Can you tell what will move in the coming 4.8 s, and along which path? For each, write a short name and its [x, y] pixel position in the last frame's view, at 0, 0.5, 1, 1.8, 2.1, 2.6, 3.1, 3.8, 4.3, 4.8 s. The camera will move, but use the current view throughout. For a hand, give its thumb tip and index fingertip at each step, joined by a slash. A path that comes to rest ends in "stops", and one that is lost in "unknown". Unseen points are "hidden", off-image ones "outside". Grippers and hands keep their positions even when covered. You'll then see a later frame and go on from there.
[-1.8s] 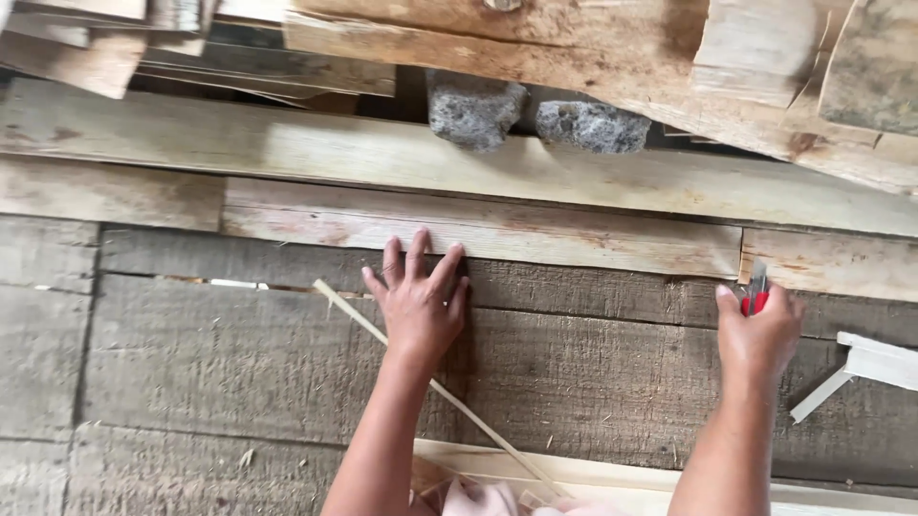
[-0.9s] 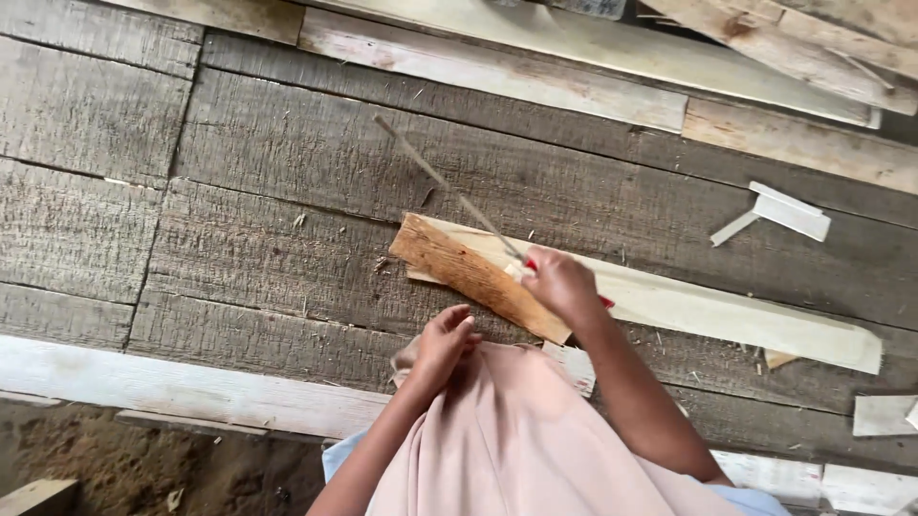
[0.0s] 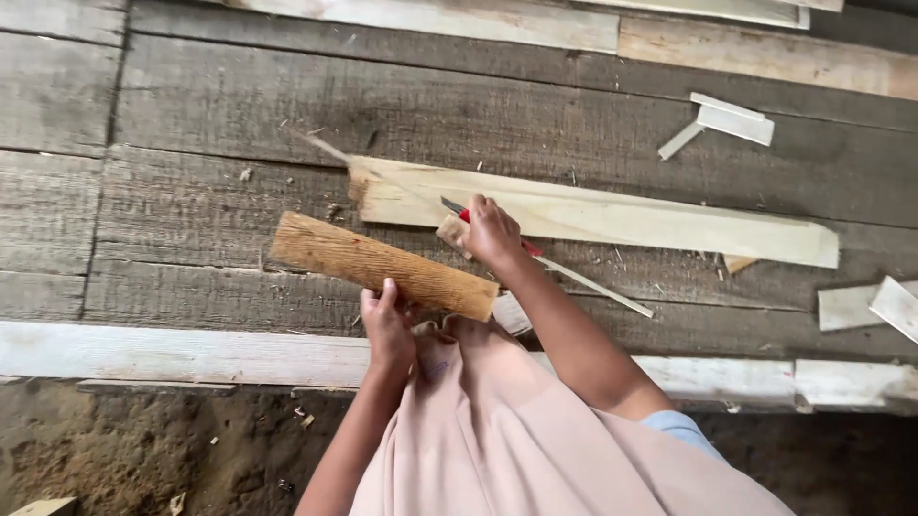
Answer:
red utility knife: [485, 225] [552, 300] [564, 297] [794, 222] [796, 275] [832, 305] outside outside [868, 297] [805, 169]
orange-brown wooden slat: [384, 267] [382, 279] [415, 288] [610, 289] [730, 270] [750, 285] [827, 309] [834, 301] [805, 292] [777, 212]
long thin wooden stick: [480, 229] [570, 314] [556, 303] [703, 198] [725, 259] [732, 279] [745, 288] [793, 303] [734, 300] [776, 246]
small square veneer scrap: [455, 232] [512, 316] [533, 314] [745, 225] [761, 286] [798, 304] [828, 318] hidden hidden hidden
short pale veneer piece: [898, 308] [898, 308] [898, 308] [898, 308] [898, 308] [898, 308] [899, 311] [840, 307] [774, 308] [735, 230]
left hand: [391, 280]/[386, 278] [391, 297]/[386, 292] [414, 304]/[405, 318] [616, 307]/[602, 300] [726, 310]/[711, 273] [753, 299]/[744, 297] [819, 311]/[811, 312] [833, 301]/[818, 303] [820, 297]/[790, 283] [791, 197]/[748, 206]
right hand: [461, 242]/[474, 215] [538, 306]/[524, 301] [539, 269]/[534, 280] [761, 230]/[765, 224] [772, 285]/[770, 284] [815, 299]/[789, 276] outside outside [859, 321]/[851, 304] [795, 178]/[789, 163]

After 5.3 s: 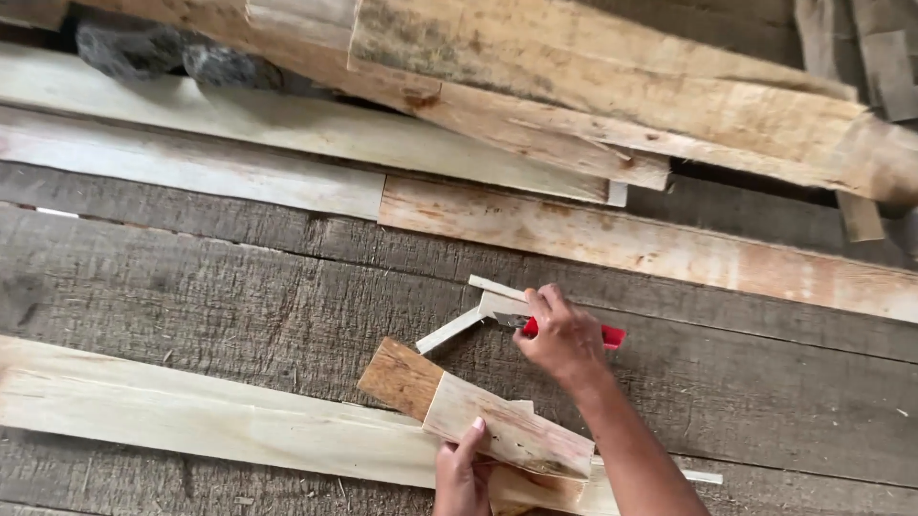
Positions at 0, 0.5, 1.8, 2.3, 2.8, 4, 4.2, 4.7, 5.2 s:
red utility knife: [556, 330] [536, 319] [566, 364] outside outside outside outside outside outside
orange-brown wooden slat: [470, 424] [480, 439] [473, 409] [536, 458] outside [667, 440] [673, 457] [664, 422] [664, 422]
long thin wooden stick: [531, 456] [533, 456] [484, 447] outside outside outside outside [612, 507] outside
short pale veneer piece: [509, 430] [514, 435] [515, 431] outside outside hidden hidden hidden hidden
bunch of small white veneer offcuts: [505, 302] [483, 304] [520, 331] outside outside [798, 499] [761, 491] [641, 479] [686, 499]
long cream veneer strip: [273, 427] [273, 427] [273, 427] [273, 427] [273, 427] [307, 349] [300, 348] [359, 303] [359, 303]
small tan veneer scrap: hidden hidden hidden hidden [513, 500] [513, 500] [513, 500] [524, 469] [635, 506]
left hand: [481, 420]/[480, 407] [487, 429]/[482, 417] [490, 432]/[485, 450] outside outside outside/[604, 494] outside/[589, 483] [551, 485]/[502, 462] [624, 512]/[640, 483]
right hand: [517, 329]/[529, 289] [511, 308]/[503, 308] [535, 372]/[552, 354] outside outside outside outside outside/[676, 498] outside

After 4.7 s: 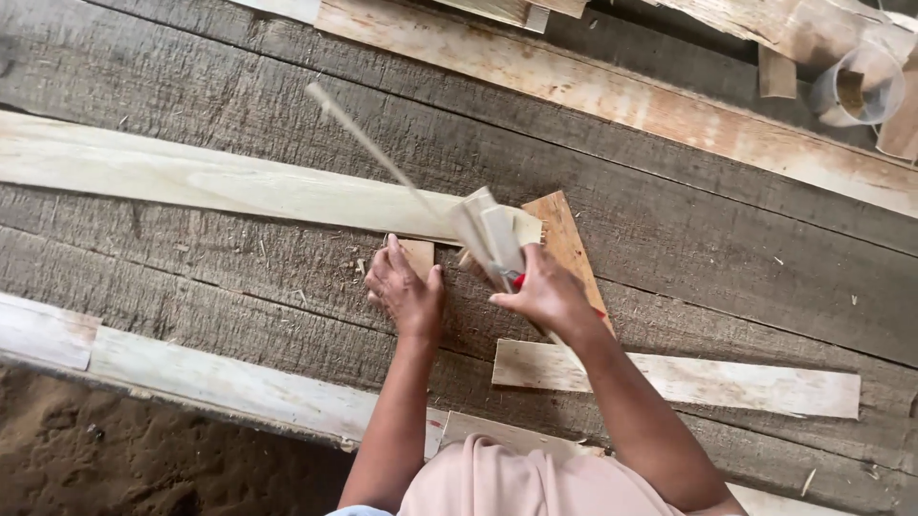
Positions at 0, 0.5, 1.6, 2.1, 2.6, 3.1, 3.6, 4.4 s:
red utility knife: [531, 285] [578, 322] outside outside outside outside outside outside
long thin wooden stick: [452, 236] [502, 265] outside outside outside outside hidden hidden
bunch of small white veneer offcuts: [492, 236] [531, 264] outside outside outside outside hidden hidden
small tan veneer scrap: [416, 258] [504, 293] hidden hidden hidden hidden hidden hidden
long mottled veneer strip: [677, 380] [677, 380] [670, 368] [791, 402] [847, 471] [868, 499] outside outside
left hand: [437, 272]/[392, 238] [487, 285]/[510, 273] [727, 408]/[736, 360] [882, 441]/outside outside outside outside outside
right hand: [494, 301]/[521, 259] [534, 323]/[564, 290] outside outside outside outside outside outside

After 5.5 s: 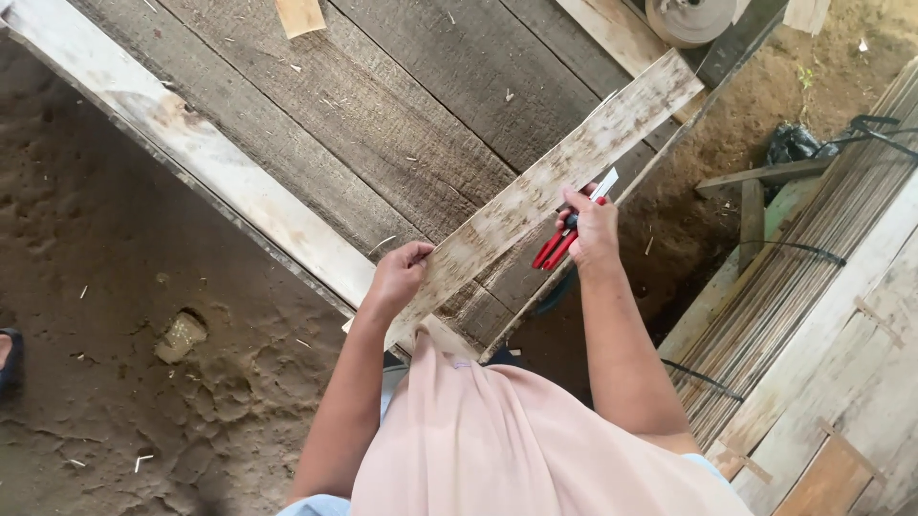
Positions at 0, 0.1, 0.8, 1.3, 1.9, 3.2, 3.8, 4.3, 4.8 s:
red utility knife: [571, 225] [569, 225] [568, 234] [564, 234] [517, 200] [320, 42] [408, 145] [499, 248] [484, 286]
orange-brown wooden slat: [298, 14] [298, 14] [298, 14] [298, 14] [298, 14] outside [357, 58] [445, 138] [459, 151]
long mottled veneer strip: [524, 205] [519, 207] [516, 220] [521, 223] [518, 227] [533, 198] [533, 198] [517, 221] [522, 223]
left hand: [428, 266]/[439, 252] [422, 261]/[436, 247] [456, 290]/[453, 256] [464, 296]/[461, 261] [466, 288]/[459, 256] [289, 119]/[277, 94] [301, 134]/[289, 105] [399, 328]/[386, 308] [441, 350]/[412, 310]
right hand: [563, 190]/[579, 189] [559, 193]/[574, 190] [559, 202]/[573, 190] [554, 208]/[564, 197] [500, 203]/[514, 193] [288, 34]/[323, 22] [378, 158]/[417, 146] [470, 243]/[489, 220] [452, 280]/[461, 266]

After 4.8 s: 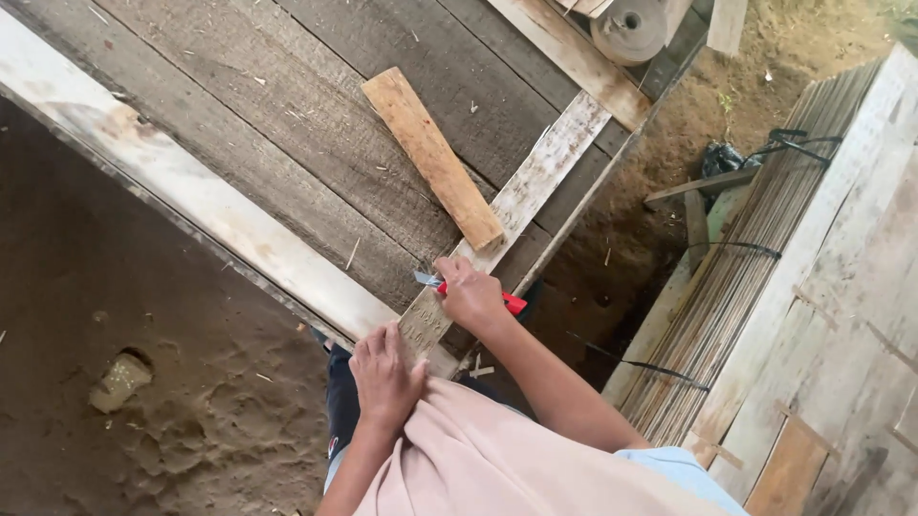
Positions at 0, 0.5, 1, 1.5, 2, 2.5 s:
red utility knife: [466, 292] [476, 296] [476, 295] [479, 293] [494, 227] [461, 329]
orange-brown wooden slat: [433, 159] [433, 159] [433, 159] [433, 159] [428, 156] [375, 267]
long mottled veneer strip: [495, 234] [508, 245] [513, 245] stops
left hand: [425, 363]/[393, 323] [436, 373]/[407, 330] [439, 376]/[408, 333] [445, 380]/[412, 335] [441, 381]/[408, 338] [416, 384]/[400, 353]
right hand: [434, 288]/[442, 274] [449, 299]/[451, 276] [451, 297]/[454, 279] [455, 296]/[455, 280] [465, 232]/[482, 206] [431, 342]/[445, 297]

